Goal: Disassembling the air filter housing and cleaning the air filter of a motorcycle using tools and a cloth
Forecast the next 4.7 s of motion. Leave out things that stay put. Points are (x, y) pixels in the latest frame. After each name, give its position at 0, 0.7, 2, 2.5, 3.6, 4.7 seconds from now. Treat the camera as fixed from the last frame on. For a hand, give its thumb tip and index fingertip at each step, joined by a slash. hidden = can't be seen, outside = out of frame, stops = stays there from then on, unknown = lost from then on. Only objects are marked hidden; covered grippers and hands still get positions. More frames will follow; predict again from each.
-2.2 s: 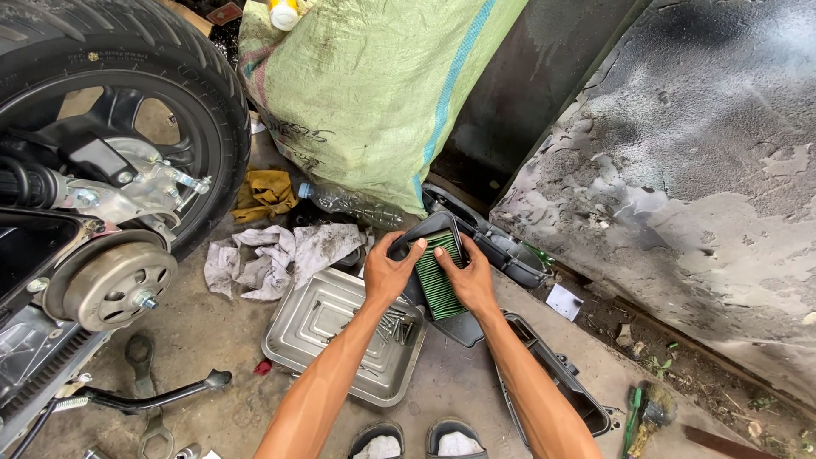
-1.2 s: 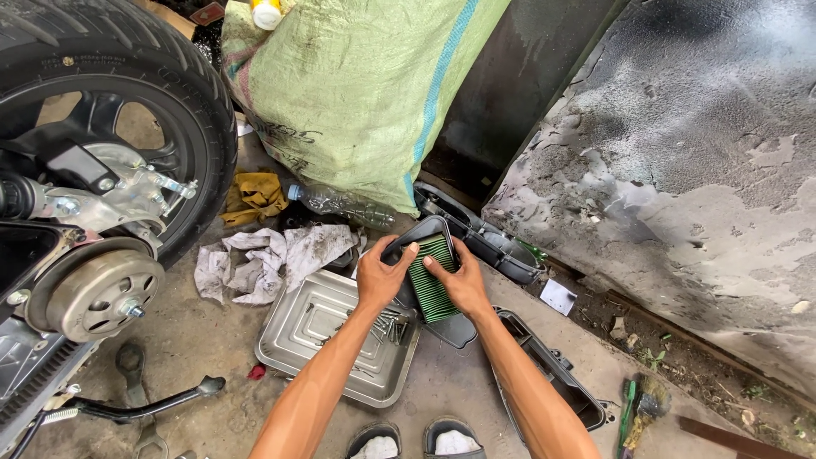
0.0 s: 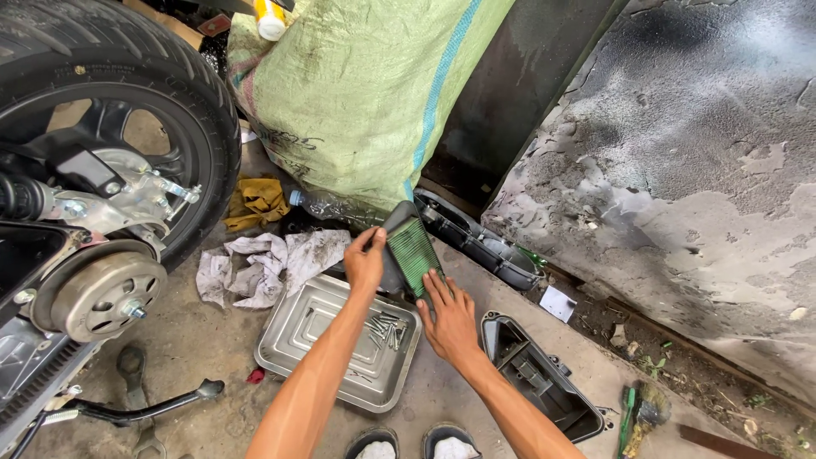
green pleated air filter with black frame: (412, 255) (418, 255) (458, 260) (464, 240) (453, 250) (429, 257)
left hand: (385, 236)/(384, 232) (394, 236)/(397, 227) (370, 244)/(370, 242) (376, 249)/(375, 248) (388, 253)/(386, 253) (380, 251)/(378, 248)
right hand: (419, 298)/(422, 275) (450, 254)/(428, 234) (501, 296)/(492, 251) (498, 292)/(499, 246) (495, 294)/(486, 258) (406, 277)/(433, 234)

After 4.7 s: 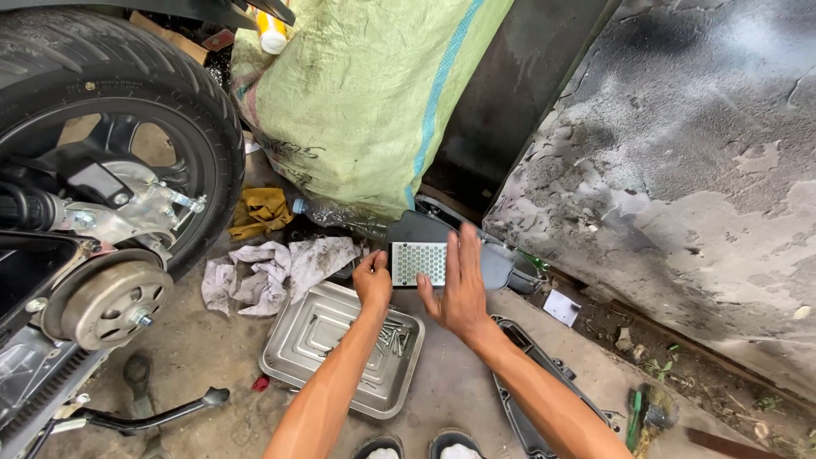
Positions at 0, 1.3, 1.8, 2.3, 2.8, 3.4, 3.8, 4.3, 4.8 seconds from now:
green pleated air filter with black frame: (433, 256) (424, 238) (423, 233) (419, 241) (428, 229) (433, 241) (439, 250) (435, 247) (430, 245)
left hand: (384, 251)/(382, 249) (378, 239)/(374, 235) (365, 219)/(373, 220) (365, 224)/(382, 220) (384, 218)/(367, 205) (430, 235)/(378, 201) (437, 245)/(391, 201) (433, 240)/(389, 201) (428, 232)/(382, 201)
right hand: (411, 275)/(437, 233) (424, 279)/(433, 234) (474, 259)/(484, 204) (472, 261)/(479, 209) (440, 287)/(437, 284) (447, 301)/(437, 296) (429, 318)/(427, 311) (431, 313)/(431, 307) (434, 309)/(430, 306)

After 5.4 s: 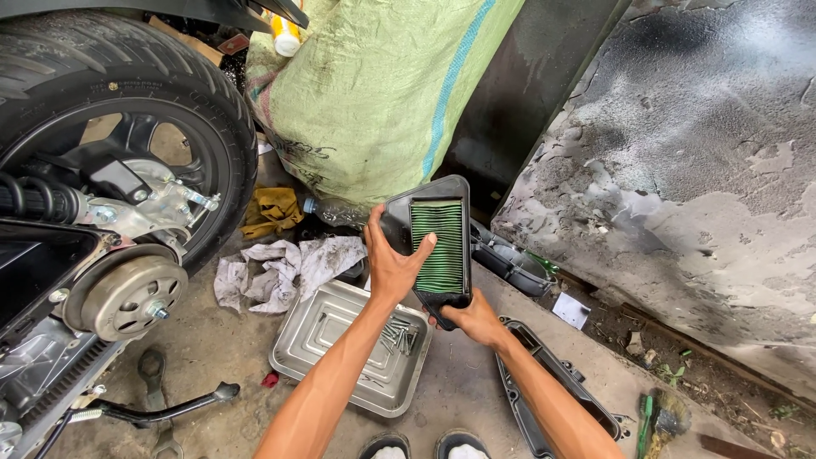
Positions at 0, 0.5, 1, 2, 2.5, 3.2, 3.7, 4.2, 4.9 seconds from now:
green pleated air filter with black frame: (432, 249) (434, 249) (412, 257) (275, 323) (140, 352) (241, 382) (223, 346) (171, 341) (36, 327)
left hand: (435, 237)/(384, 203) (439, 247)/(385, 204) (369, 219)/(352, 207) (175, 366)/(201, 330) (68, 428)/(99, 410) (195, 393)/(190, 363) (158, 394)/(161, 374) (163, 388)/(157, 378) (78, 384)/(61, 383)
right hand: (431, 314)/(433, 313) (438, 310)/(437, 311) (434, 322)/(435, 325) (347, 311)/(349, 294) (233, 285)/(236, 294) (114, 372)/(142, 348) (141, 313)/(139, 293) (221, 367)/(250, 321) (113, 347)/(20, 315)

